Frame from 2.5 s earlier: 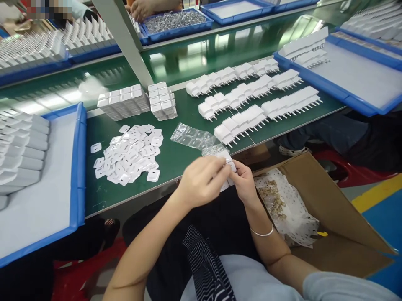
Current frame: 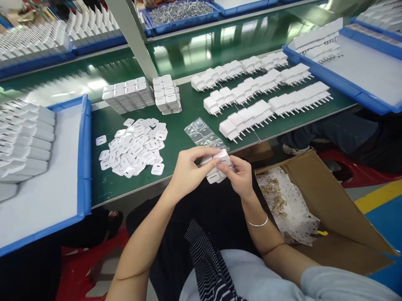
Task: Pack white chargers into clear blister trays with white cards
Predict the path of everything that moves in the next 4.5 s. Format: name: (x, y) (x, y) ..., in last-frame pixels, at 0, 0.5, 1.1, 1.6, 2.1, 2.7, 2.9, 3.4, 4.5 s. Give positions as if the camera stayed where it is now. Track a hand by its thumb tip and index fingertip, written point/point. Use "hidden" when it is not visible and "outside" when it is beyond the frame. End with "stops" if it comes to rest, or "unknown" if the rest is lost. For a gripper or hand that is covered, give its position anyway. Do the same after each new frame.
left hand: (223, 159)/(223, 153) (223, 157)/(221, 150) (220, 160)/(220, 153) (218, 157)/(219, 153) (222, 152)/(222, 147) (223, 152)/(224, 142) (217, 148)/(221, 144) (213, 140)/(214, 143) (210, 166)/(219, 155)
right hand: (217, 166)/(220, 171) (224, 164)/(223, 171) (228, 161)/(221, 167) (225, 163)/(219, 166) (235, 155)/(222, 152) (217, 161)/(215, 158) (216, 161)/(213, 158) (214, 164)/(213, 166) (216, 159)/(213, 155)

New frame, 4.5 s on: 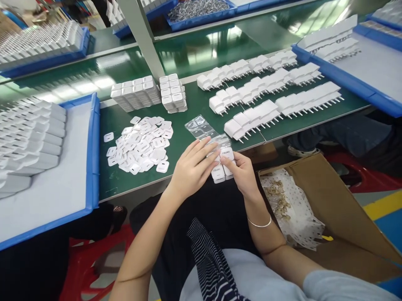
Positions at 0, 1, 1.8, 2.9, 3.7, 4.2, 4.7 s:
clear blister tray with white cards: (216, 146) (216, 147) (217, 145) (216, 145) (210, 148) (209, 152) (203, 160)
left hand: (214, 165)/(223, 154) (228, 154)/(229, 158) (232, 156)/(236, 152) (231, 155)/(223, 152) (213, 142)/(218, 143) (221, 155)/(223, 153) (209, 146)/(213, 152)
right hand: (220, 158)/(217, 154) (218, 165)/(221, 165) (219, 162)/(222, 163) (224, 159)/(222, 165) (221, 155)/(231, 140) (218, 165)/(218, 158) (211, 164)/(210, 159)

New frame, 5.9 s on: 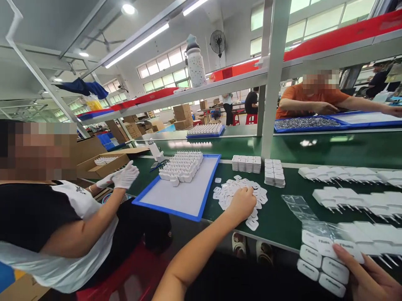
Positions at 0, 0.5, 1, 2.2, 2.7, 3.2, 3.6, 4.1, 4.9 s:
clear blister tray with white cards: hidden (319, 239) (312, 227) hidden hidden (312, 218) (305, 208) (310, 202) (310, 202)
smartphone in pink case: hidden hidden hidden hidden (166, 96) (226, 168) (245, 173) (258, 176) (266, 179)
left hand: (253, 201)/(251, 203) (267, 201)/(251, 197) (244, 190)/(245, 193) (193, 88)/(189, 87) (159, 95)/(158, 97) (216, 178)/(213, 169) (233, 184)/(230, 173) (247, 188)/(243, 176) (269, 205)/(252, 184)

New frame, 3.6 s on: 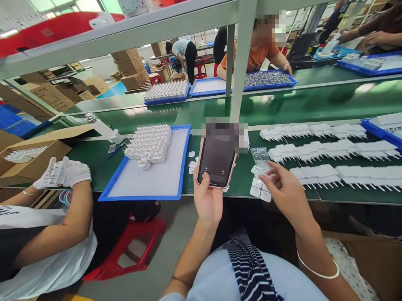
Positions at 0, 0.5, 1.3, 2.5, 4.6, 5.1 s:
smartphone in pink case: (217, 157) (229, 159) (236, 161) (250, 171) hidden hidden
left hand: (206, 171)/(201, 159) (220, 173)/(214, 159) (239, 184)/(223, 165) (255, 206)/(238, 171) (246, 244)/(244, 244) (248, 244)/(244, 240)
right hand: (260, 174)/(265, 163) (248, 160)/(237, 147) (251, 155)/(241, 147) (262, 145)/(243, 151) unknown

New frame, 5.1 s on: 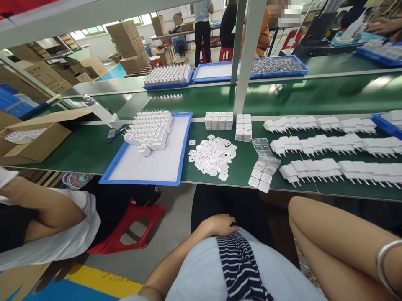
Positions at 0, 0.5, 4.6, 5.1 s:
left hand: (241, 230)/(237, 226) (234, 216)/(229, 222) unknown

